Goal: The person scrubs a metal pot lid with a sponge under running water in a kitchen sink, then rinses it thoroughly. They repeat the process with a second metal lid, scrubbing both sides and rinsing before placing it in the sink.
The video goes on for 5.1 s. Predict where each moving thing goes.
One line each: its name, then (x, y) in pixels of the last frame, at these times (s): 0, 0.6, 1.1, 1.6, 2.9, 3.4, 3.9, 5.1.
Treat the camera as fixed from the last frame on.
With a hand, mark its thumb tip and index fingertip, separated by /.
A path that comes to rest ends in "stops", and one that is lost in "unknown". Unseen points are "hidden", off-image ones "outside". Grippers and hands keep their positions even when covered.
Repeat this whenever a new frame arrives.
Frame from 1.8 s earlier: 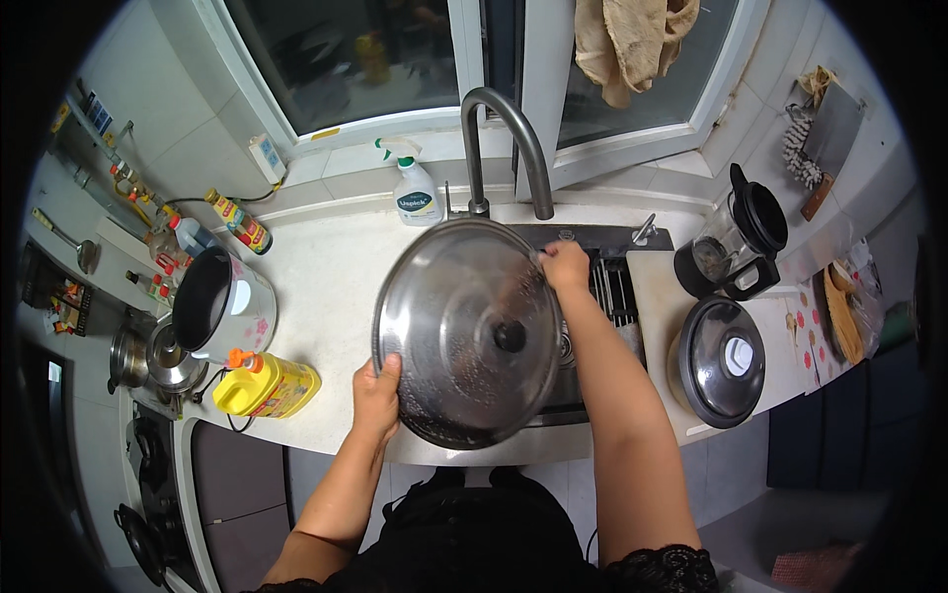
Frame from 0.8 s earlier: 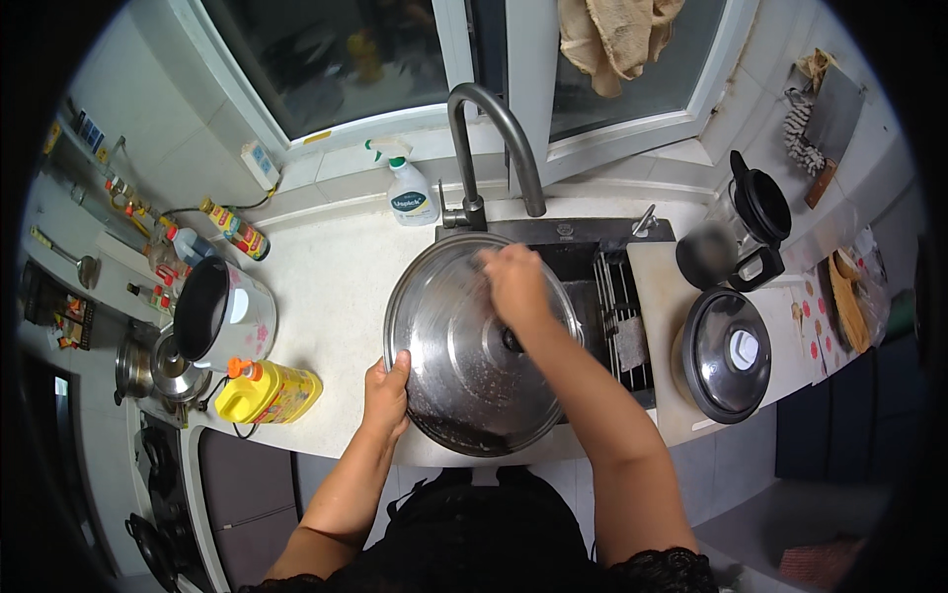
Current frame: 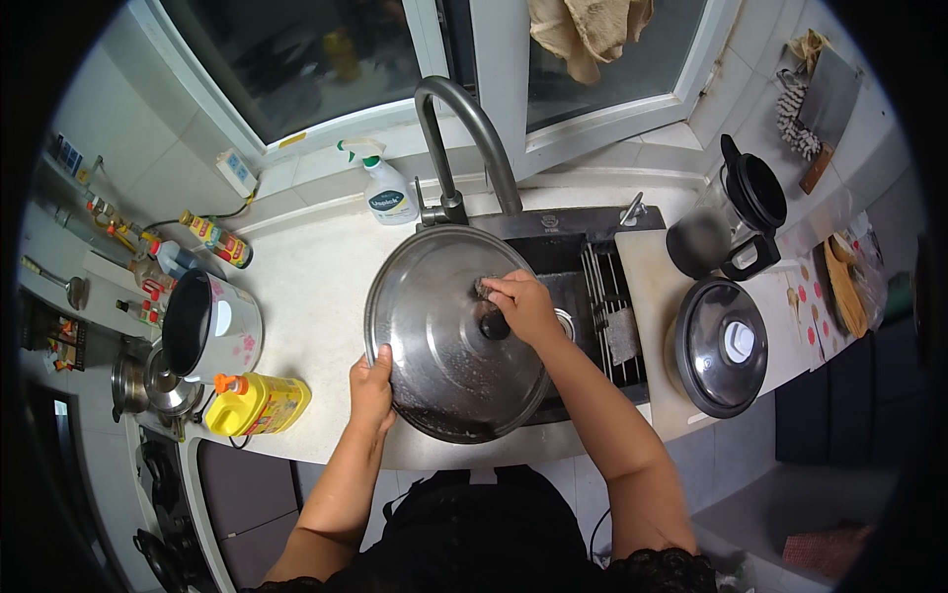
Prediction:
large steel pot lid with black knob: (461, 334) (466, 329) (483, 318) (488, 329) (467, 318) (479, 322) (496, 330) (482, 315)
steel wool scrubber: (483, 288) (517, 303) (513, 338) (475, 369) (463, 382) (481, 400) (451, 373) (485, 385)
left hand: (387, 346)/(400, 344) (378, 335)/(393, 336) (393, 332)/(420, 333) (395, 338)/(422, 346) (408, 300)/(425, 309) (410, 301)/(428, 307) stops
right hand: (505, 287)/(500, 273) (542, 303)/(537, 291) (510, 355)/(506, 348) (490, 365)/(502, 360) (466, 390)/(451, 381) (478, 404)/(458, 393) (468, 399)/(454, 385) (481, 398)/(476, 393)

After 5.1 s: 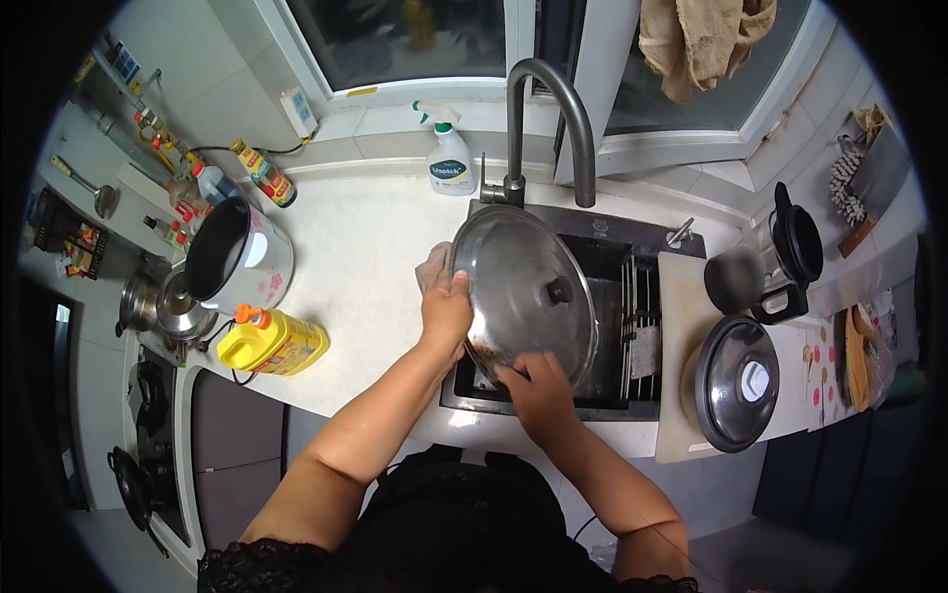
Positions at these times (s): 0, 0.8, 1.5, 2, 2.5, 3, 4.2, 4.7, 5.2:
large steel pot lid with black knob: (523, 301) (528, 317) (522, 307) (519, 300) (533, 294) (526, 287) (548, 329) (548, 326) (540, 322)
steel wool scrubber: (515, 368) (513, 367) (529, 368) (547, 360) (511, 350) (536, 377) (513, 378) (523, 375) (526, 371)
left hand: (461, 275)/(474, 283) (458, 293)/(472, 304) (461, 290)/(479, 303) (438, 278)/(454, 285) (448, 273)/(465, 281) (445, 266)/(464, 275) (471, 281)/(485, 292) (475, 281)/(491, 295) (466, 284)/(482, 294)
right hand: (508, 380)/(506, 374) (509, 380)/(508, 371) (523, 379)/(525, 375) (554, 370)/(556, 367) (514, 370)/(514, 363) (538, 389)/(524, 379) (531, 401)/(515, 386) stops

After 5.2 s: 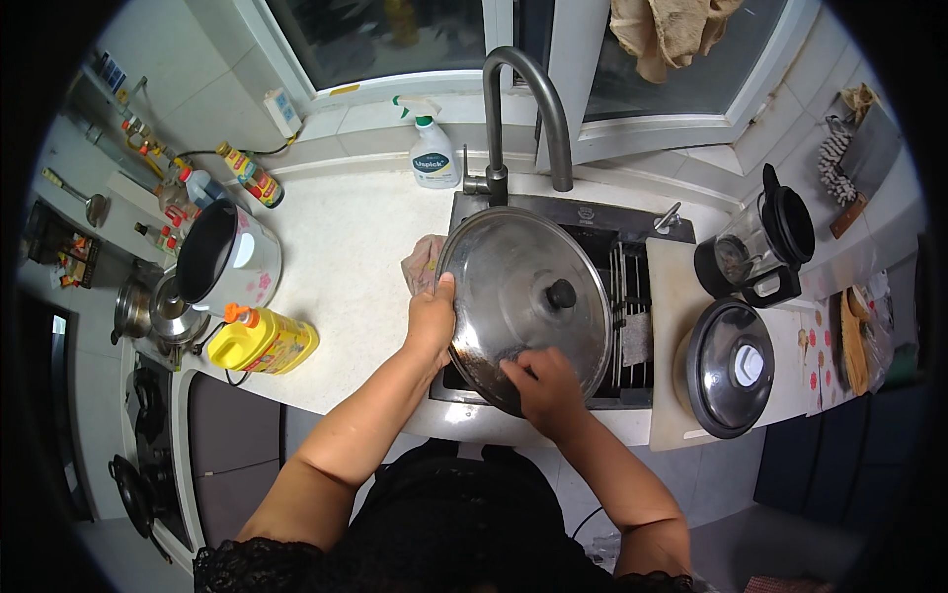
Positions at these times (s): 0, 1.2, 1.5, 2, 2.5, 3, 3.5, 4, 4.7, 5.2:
large steel pot lid with black knob: (524, 310) (521, 304) (526, 299) (523, 302) (542, 308) (562, 322) (563, 320) (569, 299) (510, 299) (545, 308)
steel wool scrubber: (511, 360) (509, 351) (495, 360) (616, 330) (630, 334) (646, 341) (643, 334) (656, 295) (559, 241) (527, 243)
left hand: (448, 274)/(466, 284) (433, 289)/(451, 293) (431, 283)/(451, 289) (429, 275)/(445, 285) (460, 223)/(460, 212) (463, 185)/(462, 176) (469, 206)/(476, 180) (505, 244)/(500, 257) (456, 240)/(463, 252) (462, 268)/(477, 278)
right hand: (513, 383)/(503, 369) (521, 363)/(516, 360) (510, 378)/(504, 375) (608, 325)/(614, 322) (625, 327)/(623, 329) (636, 335)/(641, 336) (632, 328)/(645, 330) (645, 295)/(654, 288) (555, 253)/(568, 238) (546, 250)/(533, 231)

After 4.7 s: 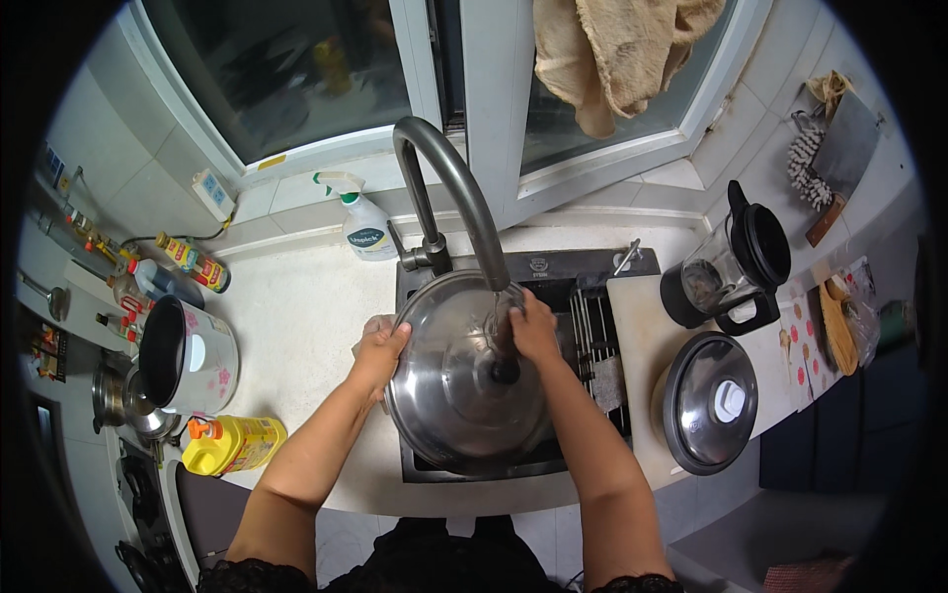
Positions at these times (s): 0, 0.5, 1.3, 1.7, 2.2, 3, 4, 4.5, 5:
large steel pot lid with black knob: (470, 372) (506, 381) (482, 370) (493, 376) (501, 371) (485, 365) (484, 361) (496, 335) (499, 341)
steel wool scrubber: (514, 299) (478, 315) (514, 310) (524, 292) hidden hidden hidden hidden (579, 377)
left hand: (402, 323)/(413, 333) (414, 352)/(430, 360) (419, 364)/(433, 372) (443, 358)/(453, 377) (447, 352)/(454, 370) (430, 369)/(426, 389) (425, 360)/(435, 369) (412, 339)/(430, 336) (402, 347)/(425, 344)
right hand: (511, 313)/(523, 294) (499, 319)/(483, 300) (513, 319)/(511, 300) (520, 298)/(518, 287) (502, 324)/(501, 303) (462, 339)/(474, 309) (549, 310)/(554, 295) (474, 399)/(474, 373) (571, 377)/(591, 366)

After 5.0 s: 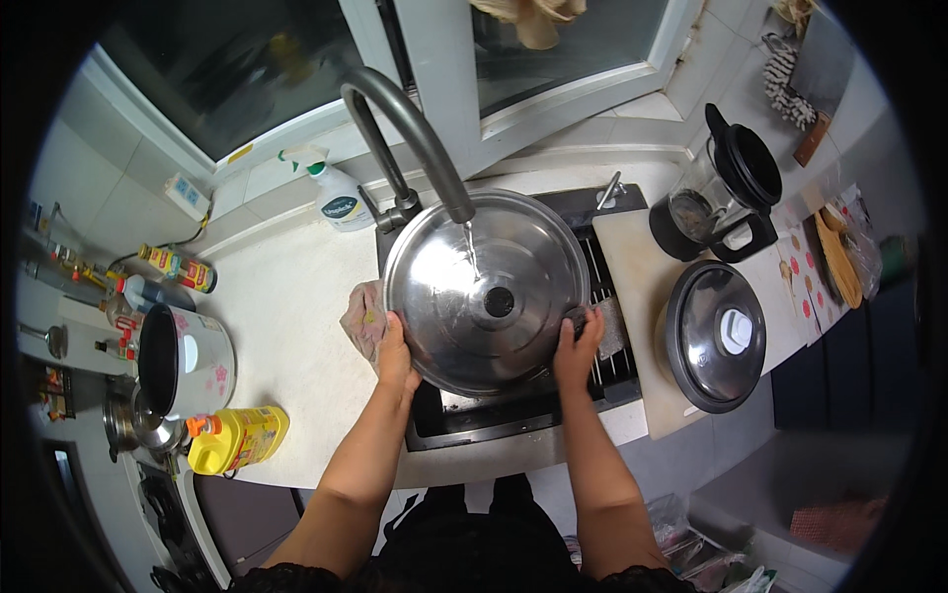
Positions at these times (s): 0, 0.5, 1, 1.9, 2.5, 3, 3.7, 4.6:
large steel pot lid with black knob: (486, 292) (490, 301) (465, 304) (475, 316) (470, 313) (484, 298) (514, 308) (478, 318)
steel wool scrubber: (575, 320) (536, 310) (490, 298) (514, 297) (531, 316) (574, 329) (612, 285) (556, 246)
left hand: (387, 312)/(412, 307) (397, 320)/(423, 321) (384, 329)/(406, 330) (390, 327)/(409, 326) (389, 332)/(412, 332) (388, 317)/(411, 317) (421, 327)/(434, 327) (416, 273)/(416, 294)
right hand: (566, 322)/(585, 308) (513, 303)/(530, 272) (489, 310)/(498, 282) (509, 289)/(516, 282) (514, 315)/(522, 316) (562, 322)/(572, 322) (604, 288)/(608, 283) (551, 252)/(559, 236)

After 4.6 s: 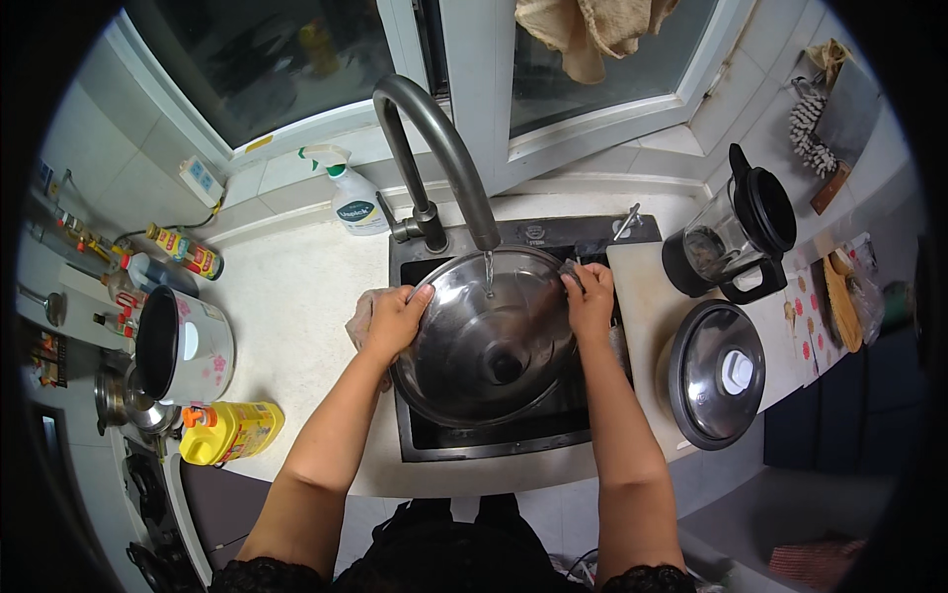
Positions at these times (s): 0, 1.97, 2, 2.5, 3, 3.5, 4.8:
large steel pot lid with black knob: (486, 338) (501, 355) (501, 357) (493, 362) (466, 337) (527, 334) (497, 368)
steel wool scrubber: (570, 273) (603, 364) (602, 368) (598, 384) (581, 352) (630, 354) (603, 377)
left hand: (429, 288)/(425, 308) (413, 333)/(439, 350) (414, 343)/(438, 353) (438, 400)/(444, 384) (409, 395)/(415, 376) (464, 380)/(473, 369) (429, 389)/(431, 381)
right hand: (565, 279)/(574, 263) (579, 369)/(588, 356) (581, 373)/(587, 359) (598, 387)/(601, 351) (569, 356)/(570, 342) (613, 361)/(622, 341) (586, 384)/(590, 374)

